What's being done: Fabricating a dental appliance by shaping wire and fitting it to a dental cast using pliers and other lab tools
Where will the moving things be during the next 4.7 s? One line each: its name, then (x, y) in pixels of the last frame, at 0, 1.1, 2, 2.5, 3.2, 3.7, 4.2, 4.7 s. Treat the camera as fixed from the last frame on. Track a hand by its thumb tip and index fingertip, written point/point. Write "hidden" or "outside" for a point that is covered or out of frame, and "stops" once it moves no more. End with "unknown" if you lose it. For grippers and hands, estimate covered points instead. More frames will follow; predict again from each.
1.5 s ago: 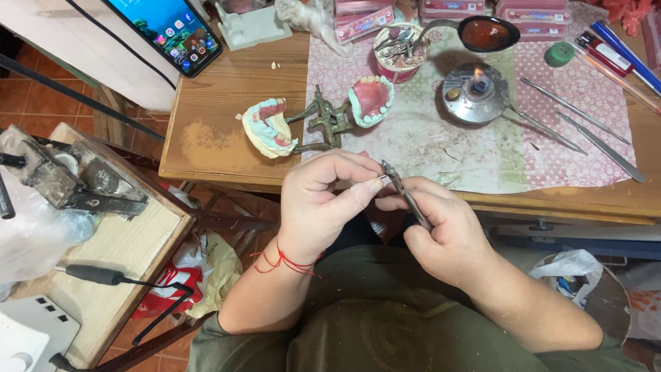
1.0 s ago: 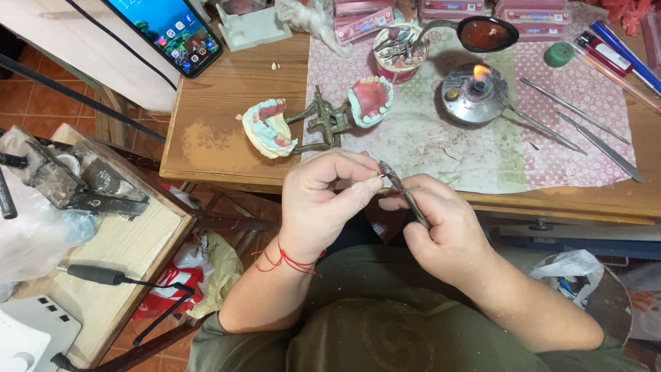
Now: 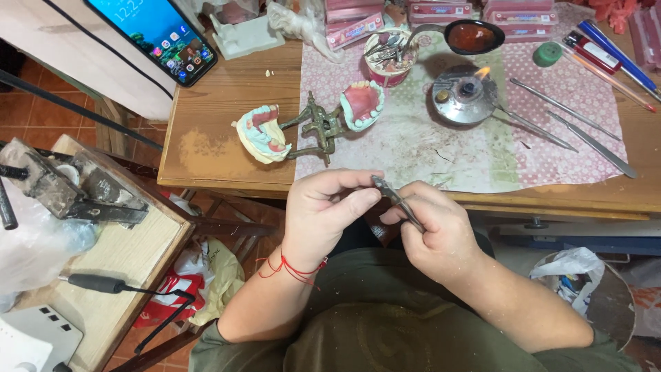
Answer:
steel pliers: (399, 204) (398, 230) (419, 197) (423, 199) (455, 212) (429, 229) (393, 235) (393, 237)
small piece of dental wire: (374, 187) (374, 218) (382, 212) (390, 222) (402, 213) (395, 219) (377, 232) (380, 237)
left hand: (375, 193)/(375, 176) (375, 217)/(373, 217) (372, 207)/(375, 212) (383, 217)/(386, 216) (397, 224)/(396, 220) (389, 223)/(391, 224) (368, 233)/(367, 245) (370, 239)/(366, 250)
right hand: (410, 213)/(385, 219) (405, 235)/(388, 253) (401, 217)/(385, 205) (390, 229)/(395, 221) (403, 217)/(413, 210) (388, 228)/(399, 225) (388, 229)/(383, 240) (386, 228)/(386, 243)

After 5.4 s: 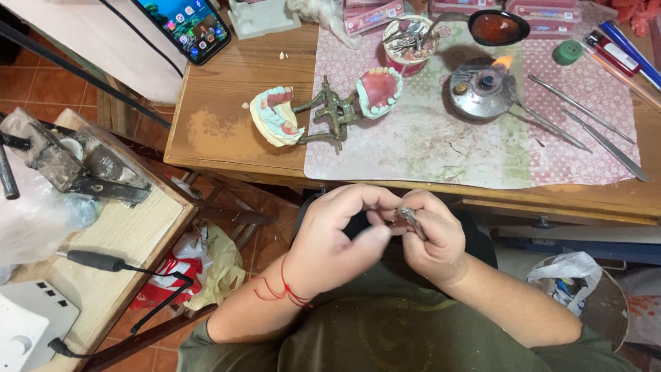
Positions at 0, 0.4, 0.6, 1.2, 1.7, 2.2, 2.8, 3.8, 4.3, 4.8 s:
steel pliers: (414, 223) (411, 217) (408, 215) (398, 212) (399, 216) (402, 232) (439, 213) outside stops
small piece of dental wire: (396, 216) (396, 208) (392, 202) (380, 196) (378, 193) (390, 214) (407, 194) (249, 88) (255, 83) (254, 89)
metal wax spatula: (550, 126) (550, 126) (550, 126) (550, 126) (550, 126) (550, 126) (550, 126) (551, 115) (569, 89) (571, 87)
left hand: (389, 226)/(397, 211) (399, 210)/(395, 195) (388, 204)/(387, 197) (371, 197)/(378, 195) (370, 194)/(377, 195) (386, 208)/(389, 214) (400, 195)/(396, 190) (254, 93)/(252, 89) (260, 87)/(259, 83) (260, 93)/(258, 90)
right hand: (410, 215)/(398, 232) (409, 207)/(402, 220) (410, 208)/(401, 222) (403, 208)/(395, 220) (398, 227)/(382, 236) (389, 256)/(409, 271) (447, 236)/(423, 243) (573, 129)/(539, 127) (538, 143)/(547, 93) (580, 88)/(552, 79)

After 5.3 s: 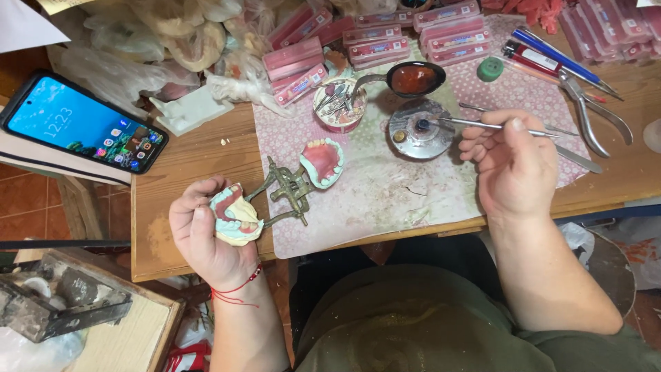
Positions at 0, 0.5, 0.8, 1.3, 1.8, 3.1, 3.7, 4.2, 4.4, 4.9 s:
small piece of dental wire: (200, 209) (202, 199) (204, 187) (207, 182) stops
metal wax spatula: (500, 127) (488, 86) (483, 87) (383, 172) (372, 190) (483, 94) (371, 200) (373, 204) (370, 206) (367, 205)
left hand: (206, 209)/(205, 204) (206, 198)/(206, 197) (207, 189)/(207, 190) (205, 187)/(206, 187) stops
right hand: (510, 120)/(488, 120) (507, 75)/(496, 76) (503, 82)/(494, 81) (396, 177)/(384, 168) (380, 198)/(368, 188) (499, 90)/(489, 84) (380, 206)/(365, 196) (381, 214)/(367, 203) (379, 217)/(364, 207) (376, 215)/(361, 204)

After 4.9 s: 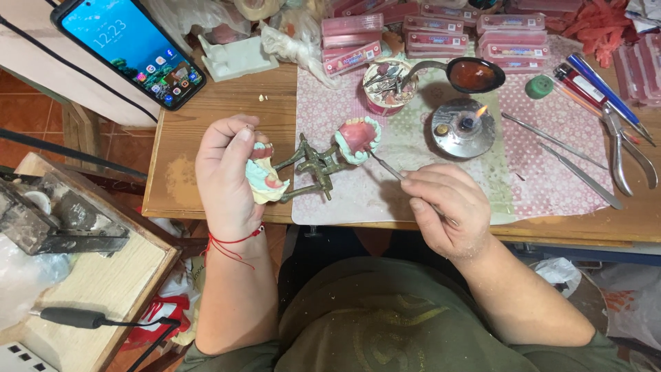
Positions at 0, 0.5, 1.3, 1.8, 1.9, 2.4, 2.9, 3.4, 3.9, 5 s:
small piece of dental wire: (249, 127) (249, 127) (242, 138) (243, 143) (244, 144) (243, 145) (381, 201) (389, 203) (381, 178) (371, 175)
metal wax spatula: (410, 185) (415, 187) (577, 109) (570, 123) (577, 125) (535, 160) stops
left hand: (248, 132)/(246, 131) (248, 132)/(247, 132) (247, 140)/(245, 141) (248, 145)/(244, 144) (248, 147)/(244, 144) (244, 141)/(237, 139) (382, 198)/(379, 191) (389, 207)/(390, 201) (378, 186)/(376, 172) (365, 178)/(360, 168)
right hand: (415, 197)/(402, 184) (420, 200)/(405, 187) (598, 113)/(583, 105) (582, 122)/(572, 116) (591, 125)/(574, 116) (547, 169)/(548, 161) (469, 195)/(466, 188) (394, 205)/(389, 201) (386, 173)/(396, 158) (379, 174)/(379, 177)

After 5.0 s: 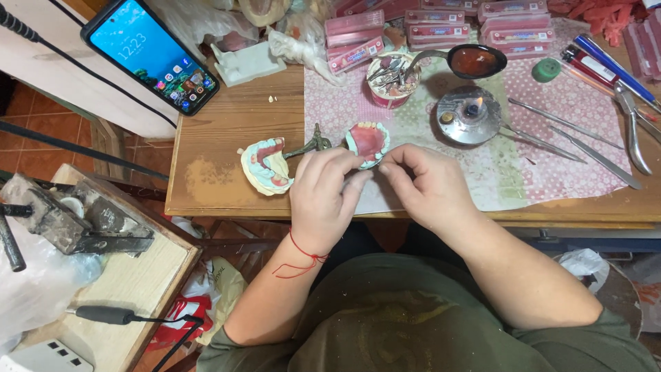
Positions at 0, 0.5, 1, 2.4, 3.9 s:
right hand: (383, 165)/(383, 168) (383, 162)/(386, 169) (392, 161)/(388, 134) (376, 160)/(374, 149) (380, 165)/(378, 152)

